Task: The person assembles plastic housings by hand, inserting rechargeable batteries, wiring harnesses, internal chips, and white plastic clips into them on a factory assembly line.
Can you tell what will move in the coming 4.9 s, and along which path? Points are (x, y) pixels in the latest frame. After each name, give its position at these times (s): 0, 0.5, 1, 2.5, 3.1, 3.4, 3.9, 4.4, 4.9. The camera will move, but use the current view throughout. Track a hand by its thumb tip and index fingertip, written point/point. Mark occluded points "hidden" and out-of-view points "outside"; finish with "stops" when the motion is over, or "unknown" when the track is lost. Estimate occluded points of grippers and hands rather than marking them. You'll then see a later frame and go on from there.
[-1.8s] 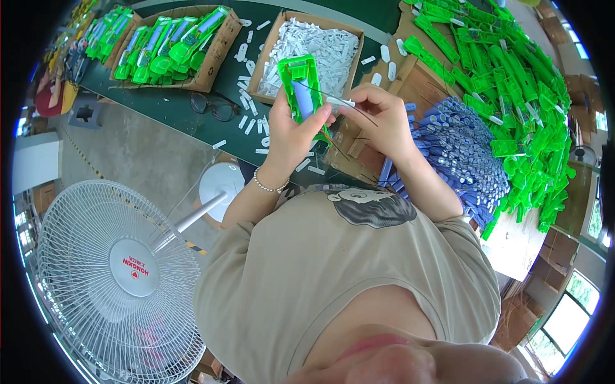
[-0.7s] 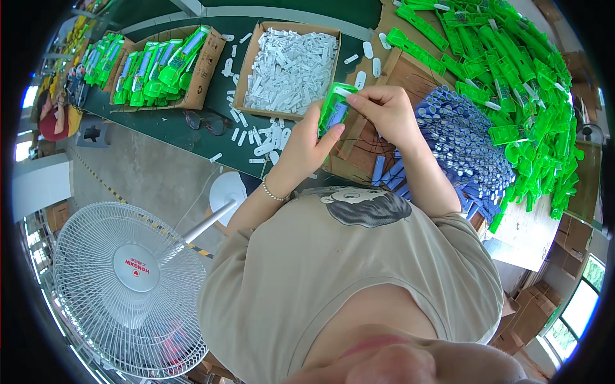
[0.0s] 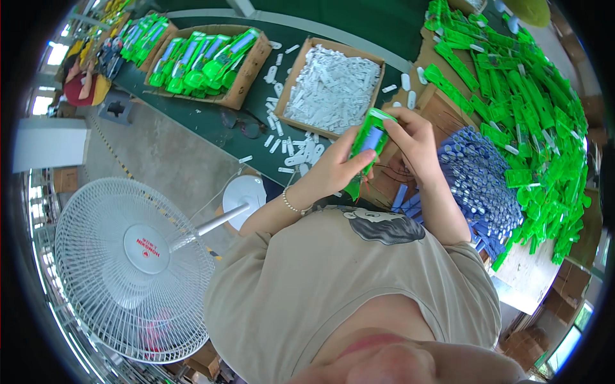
green plastic housing with blue battery: (368, 146) (378, 135) (202, 34) (235, 50) stops
small white plastic clip: (382, 115) (391, 110) (207, 13) hidden hidden hidden hidden hidden hidden
green plastic housing with wires: hidden hidden hidden hidden (498, 126) (451, 94) (382, 53) (406, 95) (419, 116)
white wired LED module: hidden hidden hidden hidden hidden (444, 200) (366, 172) (478, 118) (447, 114)
left hand: (374, 156)/(378, 137) (381, 156)/(371, 114) (213, 50)/(197, 31) (336, 152)/(344, 136) (413, 151)/(424, 114) (439, 135)/(444, 94) (381, 86)/(391, 56) (396, 116)/(401, 91) (409, 143)/(414, 109)
right hand: (386, 122)/(380, 120) (386, 110)/(380, 110) (422, 112)/(418, 95) (476, 118)/(478, 104) (496, 131)/(517, 123) (459, 140)/(456, 99) (371, 163)/(364, 146) (473, 136)/(465, 115) (458, 127)/(443, 139)

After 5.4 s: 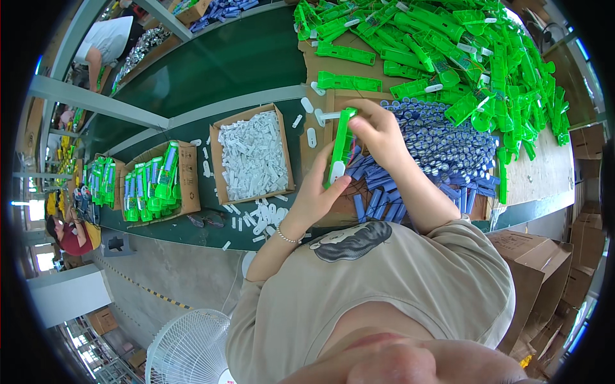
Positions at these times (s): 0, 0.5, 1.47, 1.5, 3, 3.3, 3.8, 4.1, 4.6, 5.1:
green plastic housing with wires: (341, 149) (340, 177) (303, 148) (303, 149) (293, 160) (303, 154) (307, 161) (289, 179) (234, 199) (228, 191)
white wired LED module: (332, 116) (335, 147) hidden hidden hidden hidden hidden hidden hidden hidden
blue cylindrical battery: hidden hidden hidden hidden (332, 129) (317, 154) (306, 166) (291, 178) (233, 197) (233, 194)
left hand: (350, 179)/(336, 143) (328, 176)/(327, 162) (313, 170)/(305, 148) (313, 170)/(305, 148) (304, 175)/(300, 157) (314, 175)/(307, 152) (316, 185)/(306, 158) (301, 197)/(293, 174) (242, 205)/(239, 192) (260, 196)/(233, 182)
right hand: (345, 127)/(348, 104) (340, 150)/(326, 132) (320, 181)/(325, 174) (320, 181)/(326, 174) (339, 142)/(334, 130) (318, 157)/(319, 136) (306, 162)/(305, 142) (282, 170)/(282, 152) (256, 132)/(256, 126) (275, 184)/(273, 177)

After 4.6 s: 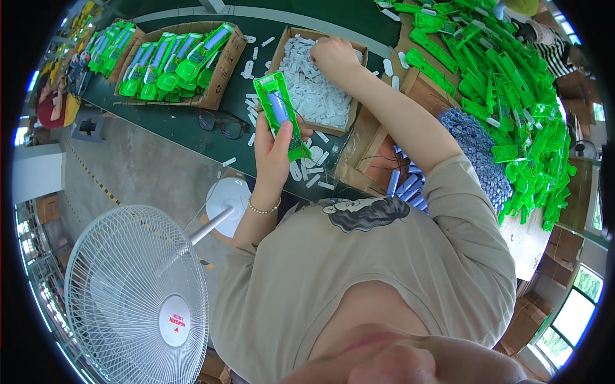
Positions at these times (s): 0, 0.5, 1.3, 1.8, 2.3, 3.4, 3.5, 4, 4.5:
green plastic housing with wires: (280, 112) (292, 99) (260, 123) (282, 121) (306, 103) (351, 121) (352, 124) (359, 123) (365, 103)
blue cylindrical battery: (279, 109) (295, 105) (262, 124) (286, 129) (314, 113) (355, 120) (356, 123) (361, 121) (366, 105)
small white plastic clip: hidden hidden hidden hidden (348, 114) (360, 88) (362, 92) (372, 88) (385, 77)
left hand: (287, 123)/(287, 109) (327, 122)/(302, 93) (295, 130)/(275, 110) (312, 138)/(294, 112) (349, 127)/(321, 95) (360, 139)/(356, 119) (360, 141)/(358, 123) (370, 142)/(358, 111) (361, 133)/(354, 96)
right hand: (320, 62)/(323, 57) (354, 119)/(358, 111) (351, 111)/(355, 101) (344, 61)/(347, 57) (359, 119)/(360, 111) (371, 95)/(378, 100) (369, 98)/(376, 103) (374, 92)/(367, 95) (390, 85)/(382, 83)

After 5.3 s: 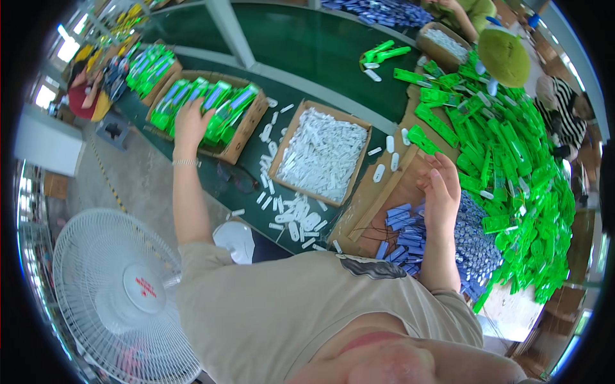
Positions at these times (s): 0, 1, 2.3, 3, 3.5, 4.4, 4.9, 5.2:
green plastic housing with wires: (210, 101) (210, 109) (210, 109) (211, 102) (285, 59) (336, 66) stops
blue cylindrical battery: (212, 98) (218, 99) (218, 99) (217, 98) (290, 52) (341, 60) stops
small white plastic clip: (224, 85) hidden hidden hidden (301, 42) hidden hidden hidden
bunch of green plastic housings: (381, 55) (366, 62) hidden hidden hidden hidden hidden hidden
left hand: (211, 111)/(200, 99) (266, 232)/(252, 216) (228, 181)/(218, 171) (213, 106)/(204, 104) (282, 57)/(277, 59) (214, 93)/(206, 90) (233, 119)/(225, 109) (251, 81)/(244, 64)
right hand: (434, 171)/(437, 153) (384, 64)/(372, 53) (500, 175)/(497, 150) (445, 236)/(447, 228) (436, 232)/(439, 224) stops

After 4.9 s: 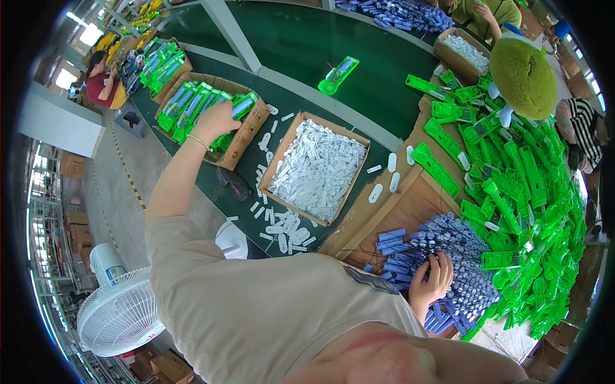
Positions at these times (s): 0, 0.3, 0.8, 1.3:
green plastic housing with wires: (338, 75) (338, 75) (351, 68) (358, 73)
blue cylindrical battery: (344, 68) (344, 68) (355, 67) (355, 74)
left hand: (237, 124)/(229, 113) (254, 87)/(248, 69) (344, 75)/(342, 70) (341, 59)/(358, 57)

